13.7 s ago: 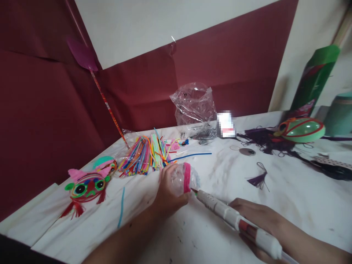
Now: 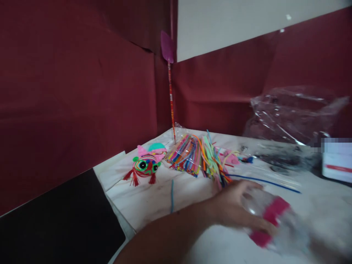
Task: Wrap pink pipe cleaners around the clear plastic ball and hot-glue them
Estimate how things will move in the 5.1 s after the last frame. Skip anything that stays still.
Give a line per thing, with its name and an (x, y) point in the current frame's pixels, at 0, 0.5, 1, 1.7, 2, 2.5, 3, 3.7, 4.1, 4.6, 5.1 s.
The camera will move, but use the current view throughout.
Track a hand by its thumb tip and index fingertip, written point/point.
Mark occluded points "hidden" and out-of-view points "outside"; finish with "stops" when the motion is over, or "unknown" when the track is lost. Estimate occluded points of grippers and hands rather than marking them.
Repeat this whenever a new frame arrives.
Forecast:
clear plastic ball with pink band: (275, 222) outside outside outside outside outside outside (300, 263) (269, 213) (263, 198) (268, 200)
pink pipe cleaner: (252, 172) hidden outside outside outside outside outside outside (292, 185) (269, 166) (274, 166)
left hand: (289, 252)/(261, 191) outside/(295, 225) outside/(296, 227) outside/(300, 230) outside/(300, 231) outside/(298, 229) outside/(297, 227) outside/(293, 224) (275, 208)/(255, 185) (269, 190)/(245, 171) (273, 191)/(248, 171)

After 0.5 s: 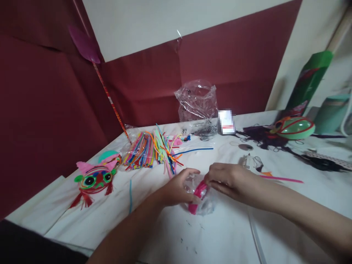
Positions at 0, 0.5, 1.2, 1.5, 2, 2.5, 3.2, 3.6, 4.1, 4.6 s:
clear plastic ball with pink band: (199, 196) (199, 195) (199, 196) (199, 196) (199, 196) (199, 196) (198, 195) (186, 175) (182, 167) (183, 166)
pink pipe cleaner: (260, 177) (258, 176) (258, 179) (257, 177) (247, 174) (243, 175) (244, 175) (194, 151) (182, 144) (183, 143)
left hand: (202, 205)/(199, 174) (203, 205)/(199, 175) (203, 203)/(200, 176) (202, 203)/(200, 177) (202, 203)/(199, 176) (204, 202)/(199, 175) (204, 198)/(198, 174) (185, 170)/(180, 159) (180, 160)/(173, 152) (180, 160)/(174, 151)
right hand: (208, 183)/(207, 191) (209, 188)/(208, 196) (214, 188)/(206, 196) (209, 189)/(210, 194) (209, 188)/(211, 194) (210, 188)/(213, 191) (209, 185)/(209, 187) (233, 146)/(234, 157) (217, 168)/(220, 179) (217, 175)/(214, 183)

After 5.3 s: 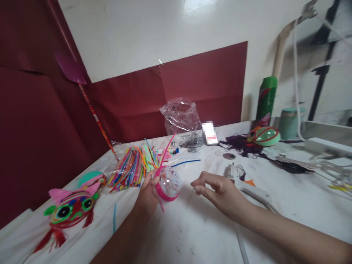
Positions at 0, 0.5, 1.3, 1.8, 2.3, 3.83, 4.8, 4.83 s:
clear plastic ball with pink band: (167, 183) (166, 183) (169, 186) (179, 197) stops
pink pipe cleaner: (162, 161) (158, 163) (160, 165) (182, 165) (181, 163) (183, 165) (181, 168) (181, 167)
left hand: (159, 177)/(158, 168) (155, 174)/(161, 172) (158, 177)/(164, 174) (175, 190)/(170, 179) (175, 192)/(169, 178) (166, 185)/(170, 180) (180, 199)/(171, 181) (180, 200)/(171, 181)
right hand: (196, 186)/(197, 193) (194, 182)/(193, 186) (194, 190)/(195, 197) (193, 196)/(180, 193) (193, 189)/(181, 181) (183, 208)/(183, 180) (187, 212)/(185, 179) (187, 212)/(185, 179)

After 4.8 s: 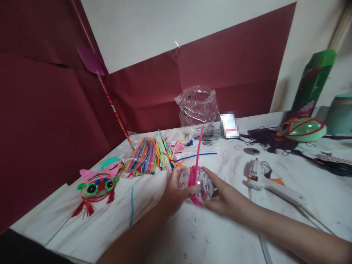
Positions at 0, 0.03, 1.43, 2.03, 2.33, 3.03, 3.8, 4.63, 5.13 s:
white hot glue gun: (269, 184) (269, 184) (269, 184) (269, 184) (269, 184) (269, 184) (269, 184) (270, 179) (269, 167)
pink pipe cleaner: (197, 158) (197, 157) (193, 154) (193, 154) (195, 155) (187, 156) (191, 158) (180, 157) (180, 154)
left hand: (196, 188)/(186, 170) (197, 189)/(186, 170) (198, 191)/(186, 169) (198, 192)/(188, 171) (200, 191)/(191, 170) (201, 192)/(193, 174) (203, 195)/(194, 173) (191, 177)/(184, 165) (192, 182)/(185, 168)
right hand: (203, 201)/(201, 169) (203, 201)/(201, 170) (201, 200)/(200, 166) (201, 198)/(199, 170) (204, 192)/(201, 171) (205, 198)/(200, 173) (203, 197)/(199, 173) (276, 187)/(274, 187) (262, 173)/(256, 177)

